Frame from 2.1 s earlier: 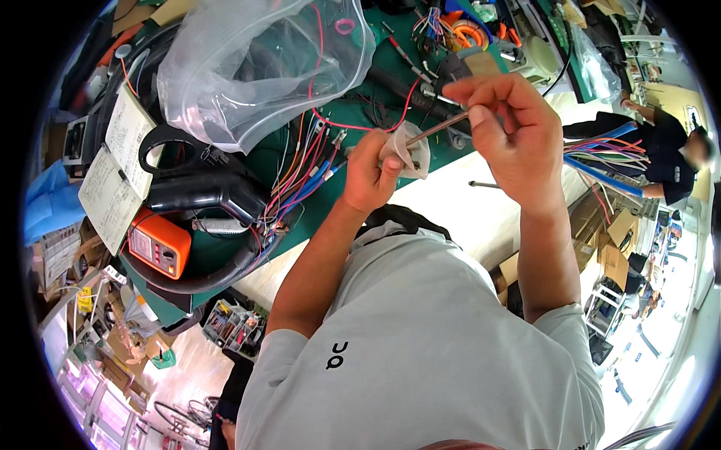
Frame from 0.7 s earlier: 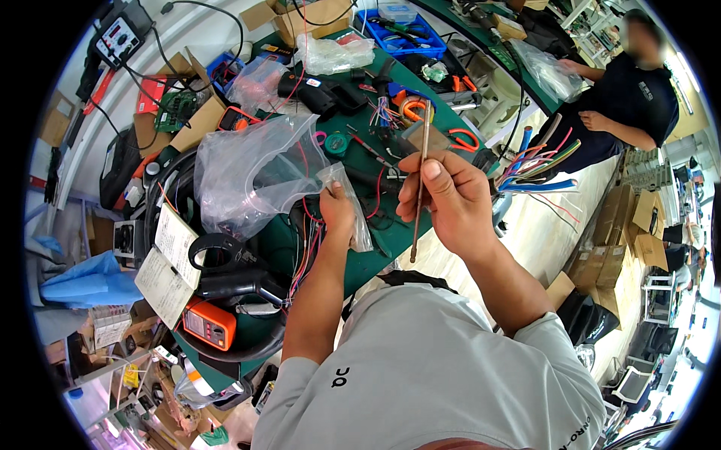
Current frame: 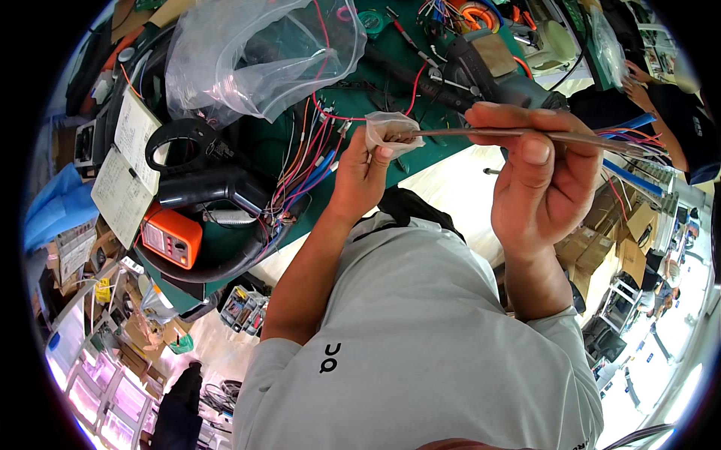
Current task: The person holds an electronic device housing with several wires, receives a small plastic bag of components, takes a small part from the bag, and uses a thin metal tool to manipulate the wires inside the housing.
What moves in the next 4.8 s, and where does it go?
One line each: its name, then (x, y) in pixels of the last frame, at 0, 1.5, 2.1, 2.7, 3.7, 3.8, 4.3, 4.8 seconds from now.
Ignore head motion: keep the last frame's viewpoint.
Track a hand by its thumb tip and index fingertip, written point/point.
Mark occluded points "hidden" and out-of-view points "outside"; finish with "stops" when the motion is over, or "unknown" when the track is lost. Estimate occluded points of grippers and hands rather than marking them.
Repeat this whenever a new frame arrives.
black plastic device housing: (206, 177) (206, 177) (206, 177) (193, 177) (65, 257) (61, 258) (54, 253) (42, 261)
small narrow clear plastic bag of tool bits: (393, 133) (377, 98) stops
long thin metal screwdriver bit: (518, 134) (482, 175) (265, 196) (313, 155) (145, 337) (147, 337) (141, 322) (174, 260)
left hand: (393, 142)/(398, 125) (463, 205)/(455, 157) (251, 194)/(283, 168) (219, 179)/(226, 174) (64, 295)/(79, 185) (63, 301)/(79, 182) (65, 315)/(88, 158) (94, 327)/(103, 174)
right hand: (539, 140)/(539, 109) (547, 179)/(543, 142) (342, 227)/(341, 230) (394, 202)/(391, 196) (350, 384)/(359, 391) (350, 384)/(360, 395) (319, 367)/(337, 377) (321, 305)/(306, 316)

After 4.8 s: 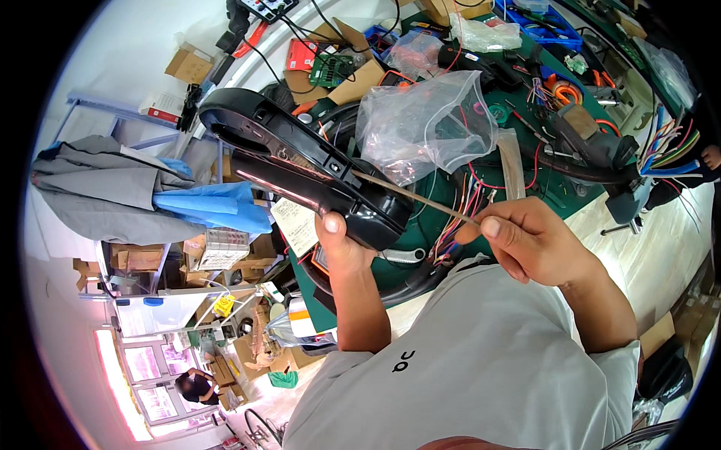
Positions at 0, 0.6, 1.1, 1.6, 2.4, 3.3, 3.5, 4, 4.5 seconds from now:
black plastic device housing: (312, 171) (328, 187) (331, 196) (338, 206) (334, 214) (340, 218) (341, 220) (325, 219) (229, 221)
long thin metal screwdriver bit: (416, 197) (419, 214) (419, 221) (424, 225) (424, 235) (426, 241) (425, 244) (324, 267) (187, 315)
left hand: (330, 221)/(354, 165) (341, 232)/(355, 188) (341, 238)/(358, 200) (361, 246)/(364, 209) (361, 259)/(362, 216) (365, 260)/(366, 222) (362, 261)/(369, 222) (292, 247)/(337, 209) (202, 260)/(225, 210)
right hand: (485, 223)/(472, 250) (470, 247)/(476, 256) (466, 255)/(472, 245) (469, 249)/(464, 253) (464, 265)/(464, 245) (459, 266)/(468, 261) (469, 262)/(470, 256) (372, 312)/(356, 295) (249, 326)/(192, 342)

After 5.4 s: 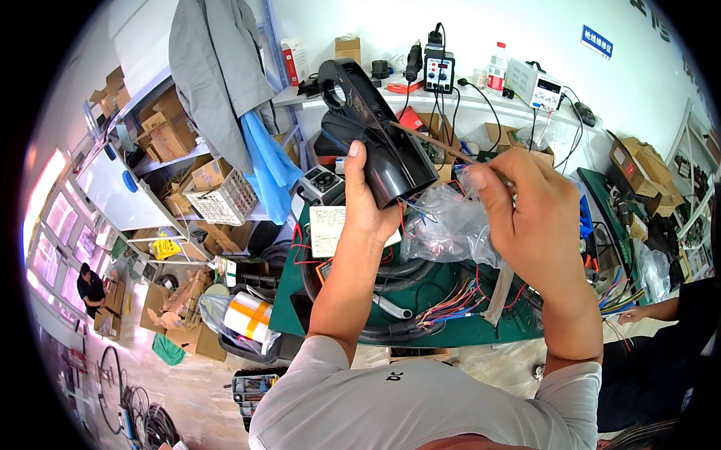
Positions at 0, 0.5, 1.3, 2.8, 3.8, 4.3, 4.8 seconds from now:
black plastic device housing: (375, 135) (366, 151) (369, 187) (404, 217) (404, 245) (398, 271) (402, 279)
long thin metal screwdriver bit: (440, 145) (440, 170) (440, 214) (452, 268) (445, 286) (430, 302) (435, 307)
left hand: (350, 140)/(395, 133) (354, 162)/(386, 152) (373, 209)/(387, 194) (408, 263)/(394, 233) (403, 274)/(392, 255) (395, 290)/(391, 288) (401, 295)/(399, 294)
right hand: (475, 174)/(497, 176) (472, 201)/(486, 198) (472, 241)/(480, 235) (474, 302)/(469, 277) (459, 307)/(452, 299) (443, 321)/(446, 325) (446, 319)/(446, 334)

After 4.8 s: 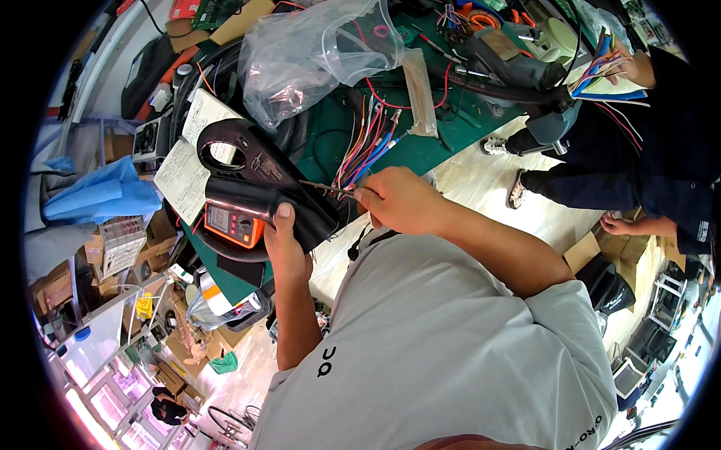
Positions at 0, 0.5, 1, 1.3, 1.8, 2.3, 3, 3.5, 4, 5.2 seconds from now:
black plastic device housing: (266, 186) (267, 179) (271, 175) (268, 175) (279, 171) (274, 170) stops
small narrow clear plastic bag of tool bits: (419, 93) (419, 93) (419, 93) (419, 93) (419, 93) (419, 93) (425, 82) (429, 90) (445, 112) (446, 119)
long thin metal screwdriver bit: (332, 188) (332, 182) (348, 181) (343, 179) (357, 177) (417, 148) (432, 79) (474, 59) (447, 64) (446, 85)
left hand: (281, 205)/(285, 192) (289, 198)/(291, 193) (298, 193)/(307, 193) (298, 191)/(304, 188) (309, 188)/(311, 185) (295, 172)/(302, 173) (366, 142)/(344, 128) (438, 99)/(443, 85) (442, 136)/(450, 110) (438, 130)/(430, 107)
right hand: (357, 196)/(373, 210) (359, 192)/(374, 192) (368, 189)/(382, 204) (363, 186)/(380, 191) (377, 184)/(385, 197) (423, 159)/(435, 164) (434, 98)/(439, 104) (478, 90)/(472, 90) (458, 106)/(451, 108) (452, 133)/(454, 124)

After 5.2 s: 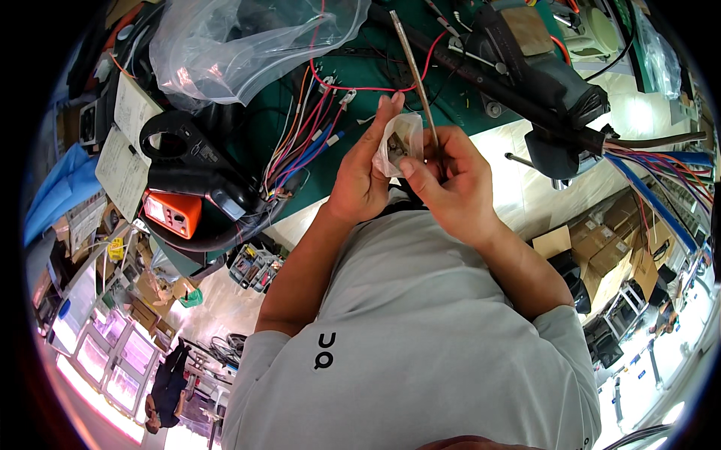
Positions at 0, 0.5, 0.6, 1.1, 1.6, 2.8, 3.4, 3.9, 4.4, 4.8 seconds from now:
small narrow clear plastic bag of tool bits: (400, 145) (408, 141) (406, 140) (401, 139) (402, 147) (401, 141) (408, 136) (404, 136) (420, 131) (414, 114)
long thin metal screwdriver bit: (418, 82) (428, 77) (424, 78) (425, 71) hidden (353, 107) (353, 111) (352, 116) (398, 47) (605, 164)
long thin metal screwdriver bit: hidden hidden hidden hidden hidden hidden hidden hidden (430, 136) (429, 90)
left hand: (389, 148)/(389, 105) (384, 149)/(383, 129) (382, 146)/(385, 130) (379, 142)/(381, 135) (394, 155)/(385, 142) (399, 143)/(392, 132) (407, 144)/(405, 132) (408, 139)/(405, 129) (405, 135)/(407, 123) (404, 122)/(400, 110)

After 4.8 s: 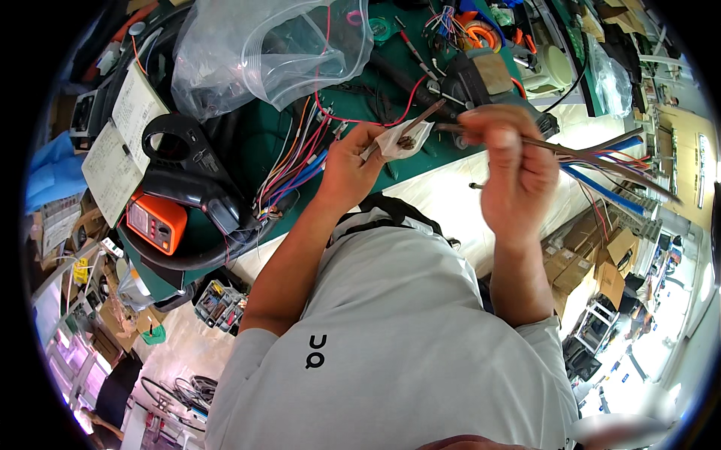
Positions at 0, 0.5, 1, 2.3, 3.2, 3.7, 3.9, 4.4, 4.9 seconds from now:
small narrow clear plastic bag of tool bits: (403, 141) (398, 145) (397, 145) (389, 176) stops
long thin metal screwdriver bit: (552, 147) (476, 112) hidden hidden hidden hidden hidden hidden hidden
long thin metal screwdriver bit: (415, 121) (392, 138) (368, 153) hidden hidden hidden hidden hidden hidden
left hand: (393, 148)/(389, 138) (384, 150)/(386, 141) (383, 154)/(384, 142) (382, 177)/(380, 169) (377, 178)/(380, 169) (380, 174)/(380, 166) stops
right hand: (493, 123)/(472, 125) (427, 126)/(426, 124) (417, 142)/(424, 111) (416, 186)/(419, 172) stops

